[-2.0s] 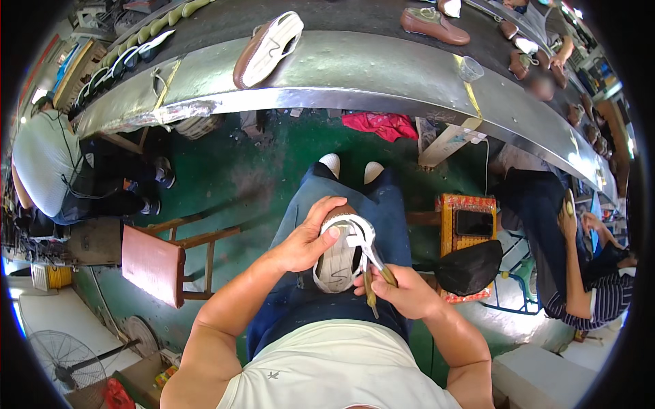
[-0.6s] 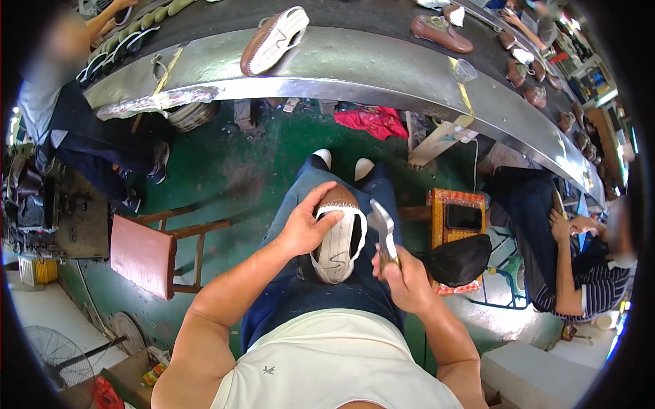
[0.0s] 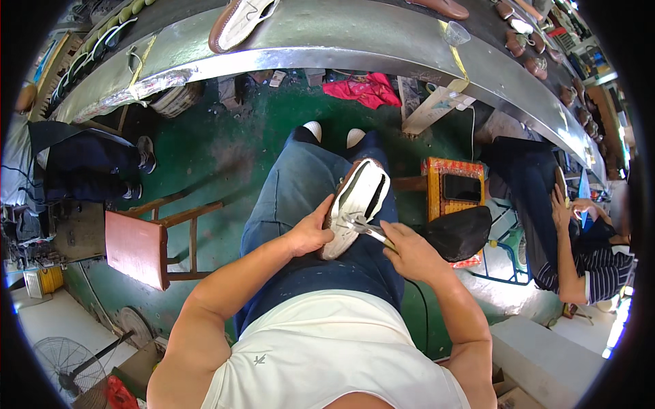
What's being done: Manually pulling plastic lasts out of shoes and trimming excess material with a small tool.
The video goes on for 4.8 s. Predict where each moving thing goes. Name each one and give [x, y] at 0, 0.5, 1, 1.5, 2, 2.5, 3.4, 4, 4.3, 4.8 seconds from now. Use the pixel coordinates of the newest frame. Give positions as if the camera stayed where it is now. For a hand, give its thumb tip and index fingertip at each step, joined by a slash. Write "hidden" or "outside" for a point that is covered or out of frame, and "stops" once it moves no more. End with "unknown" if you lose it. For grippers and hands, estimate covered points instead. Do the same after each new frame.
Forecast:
metal lasting pliers: [372, 232] [360, 235] [355, 230] [375, 205] [384, 178] [376, 191] [406, 216] [378, 228] [372, 223] [370, 229]
brown leather shoe on a last: [354, 209] [353, 209] [353, 204] [355, 202] [357, 204] [353, 207] [352, 179] [350, 217] stops
left hand: [332, 236]/[337, 195] [337, 243]/[333, 197] [323, 190]/[335, 192] [341, 201]/[342, 180] [351, 211]/[359, 187] [339, 219]/[332, 198] [356, 187]/[341, 133] [333, 205]/[337, 196] [334, 206]/[340, 197] [332, 210]/[334, 200]
right hand: [386, 247]/[384, 228] [372, 253]/[373, 243] [363, 250]/[366, 233] [381, 226]/[385, 211] [387, 199]/[391, 195] [381, 210]/[387, 211] [400, 229]/[395, 231] [391, 247]/[389, 224] [380, 243]/[381, 239] [387, 250]/[385, 226]

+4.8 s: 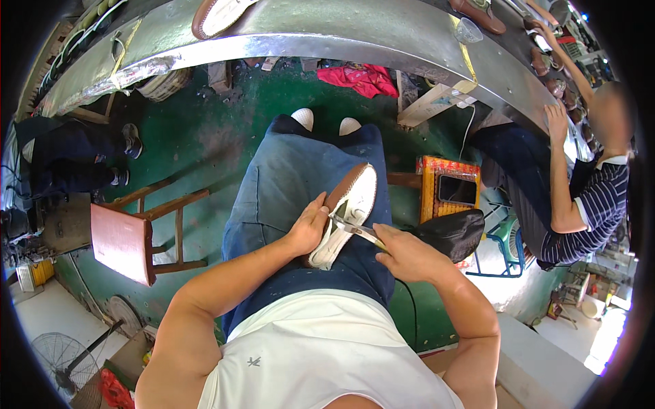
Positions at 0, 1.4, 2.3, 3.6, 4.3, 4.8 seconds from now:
metal lasting pliers: [360, 232] [365, 222] [392, 219] [422, 172] [505, 74] [504, 75]
brown leather shoe on a last: [343, 216] [344, 208] [345, 210] [345, 197] outside outside
left hand: [322, 207]/[323, 196] [336, 218]/[332, 179] [340, 215]/[354, 189] [348, 231]/[321, 181] outside outside
right hand: [378, 255]/[376, 229] [358, 226]/[359, 236] [395, 236]/[385, 232] [419, 193]/[420, 194] [504, 82]/[514, 83] [505, 86]/[515, 85]

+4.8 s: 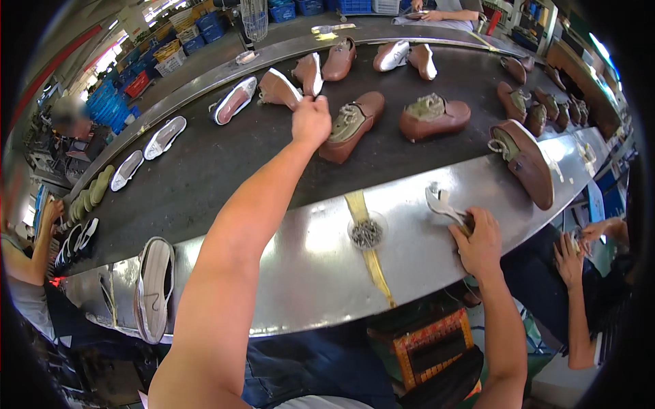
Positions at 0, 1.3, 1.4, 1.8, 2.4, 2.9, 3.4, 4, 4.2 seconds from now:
metal lasting pliers: [450, 212] [403, 335] [389, 377] outside outside outside outside [355, 373] [347, 395]
brown leather shoe on a last: [309, 75] [315, 406] [320, 407] [304, 407] outside outside outside [326, 407] outside
left hand: [327, 100]/[314, 102] outside/[296, 401] outside/[315, 389] outside/[279, 390] outside/[267, 402] outside/[265, 400] outside outside outside
right hand: [455, 229]/[470, 214] [398, 354]/[410, 343] [380, 393]/[386, 386] outside outside outside outside [345, 389]/[353, 381] outside/[355, 402]

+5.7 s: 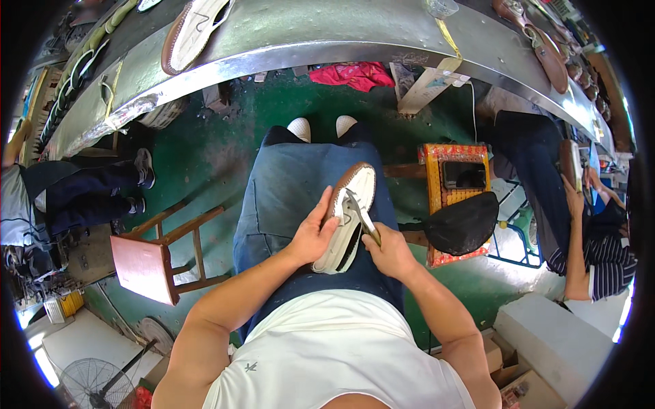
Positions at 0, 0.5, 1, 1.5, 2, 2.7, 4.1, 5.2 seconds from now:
metal lasting pliers: [364, 218] [386, 213] [358, 229] [363, 230] [405, 218] [370, 242] [371, 226] [396, 201]
left hand: [335, 220]/[330, 189] [342, 223]/[353, 200] [338, 233]/[320, 197] [337, 222]/[326, 192] [304, 201]/[327, 189] [321, 249]/[321, 199] [336, 224]/[341, 199] [339, 222]/[322, 184]
right hand: [364, 241]/[368, 235] [385, 222]/[384, 235] [363, 239]/[374, 236] [367, 251]/[372, 250] [411, 217]/[394, 227] [384, 259]/[381, 229] [383, 239]/[385, 229] [386, 214]/[382, 217]

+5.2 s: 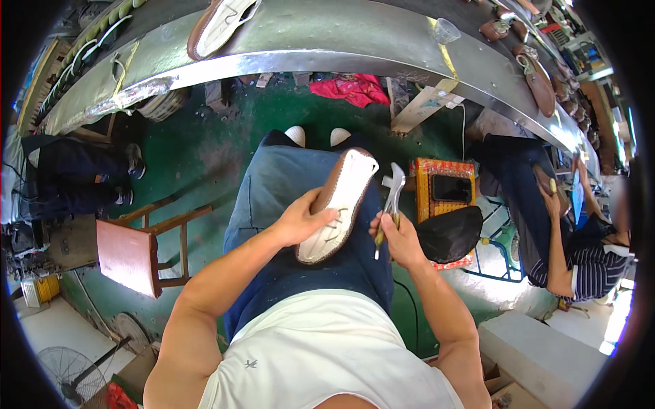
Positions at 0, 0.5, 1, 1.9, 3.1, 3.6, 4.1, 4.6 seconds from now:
metal lasting pliers: [390, 204] [366, 201] [371, 164] [369, 163] [361, 162] [363, 162] [363, 158] [366, 152]
brown leather shoe on a last: [338, 207] [327, 225] [324, 181] [325, 179] [339, 201] [332, 192] [313, 165] [320, 166]
left hand: [335, 220]/[321, 185] [313, 231]/[307, 176] [300, 200]/[305, 167] [312, 185]/[308, 158] [340, 169]/[349, 188] [295, 149]/[305, 137] [292, 154]/[295, 136] [297, 155]/[295, 137]
right hand: [380, 215]/[375, 219] [349, 209]/[342, 212] [348, 191]/[341, 171] [348, 188]/[340, 169] [350, 168]/[341, 177] [345, 168]/[341, 175] [331, 186]/[341, 143] [335, 175]/[343, 149]

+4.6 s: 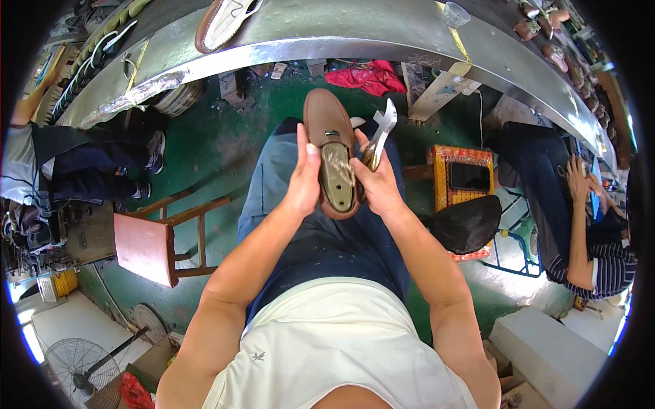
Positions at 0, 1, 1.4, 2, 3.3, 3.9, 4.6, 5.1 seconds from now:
metal lasting pliers: [379, 138] [361, 153] [361, 150] [387, 140] [403, 200] [359, 214] [347, 185] [395, 181]
brown leather shoe on a last: [332, 153] [342, 183] [339, 163] outside outside stops
brown leather shoe with white insole marked 2: [226, 21] [226, 21] [226, 21] [226, 21] [321, 195] [327, 208] [324, 203] [330, 207]
left hand: [307, 143]/[306, 125] [334, 154]/[337, 163] [351, 181]/[314, 149] outside [321, 156]/[321, 132] [319, 179]/[324, 150] [314, 167]/[314, 147] [323, 209]/[316, 158]
right hand: [347, 162]/[355, 136] [356, 154]/[355, 167] [348, 160]/[354, 153] [395, 152]/[401, 142] [395, 220]/[394, 217] [356, 232]/[346, 226] [348, 199]/[354, 189] [366, 204]/[367, 194]

